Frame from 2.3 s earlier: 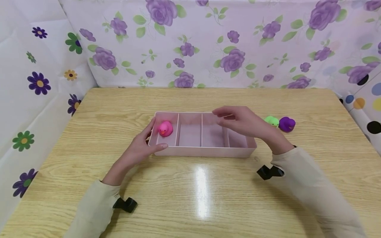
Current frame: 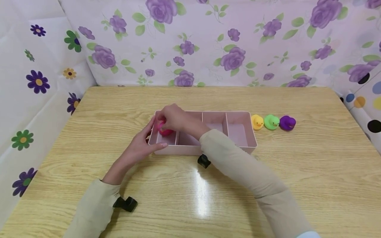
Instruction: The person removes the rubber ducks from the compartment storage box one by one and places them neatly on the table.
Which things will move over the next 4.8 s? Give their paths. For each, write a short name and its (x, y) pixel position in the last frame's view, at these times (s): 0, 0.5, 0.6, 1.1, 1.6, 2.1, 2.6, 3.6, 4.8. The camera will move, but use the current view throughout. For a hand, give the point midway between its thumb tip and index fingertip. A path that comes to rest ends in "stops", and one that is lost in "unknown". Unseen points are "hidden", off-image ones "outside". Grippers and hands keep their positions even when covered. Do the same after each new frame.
pink rubber duck: (165, 128) (164, 127) (164, 127) (163, 128) (164, 124) (170, 119) (179, 118) (200, 116) (232, 110)
right hand: (159, 127) (160, 127) (160, 127) (159, 128) (159, 124) (165, 117) (175, 116) (198, 115) (230, 108)

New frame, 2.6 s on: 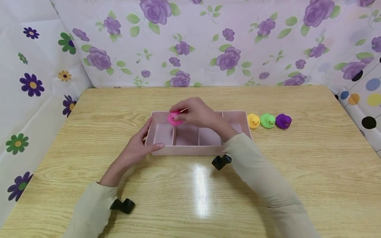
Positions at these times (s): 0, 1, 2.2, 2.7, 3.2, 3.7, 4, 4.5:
pink rubber duck: (176, 118) (196, 116) (228, 110) (244, 105) (255, 105) (267, 107) (276, 107) (287, 109)
right hand: (171, 116) (194, 115) (225, 108) (240, 103) (251, 103) (263, 105) (272, 104) (284, 106)

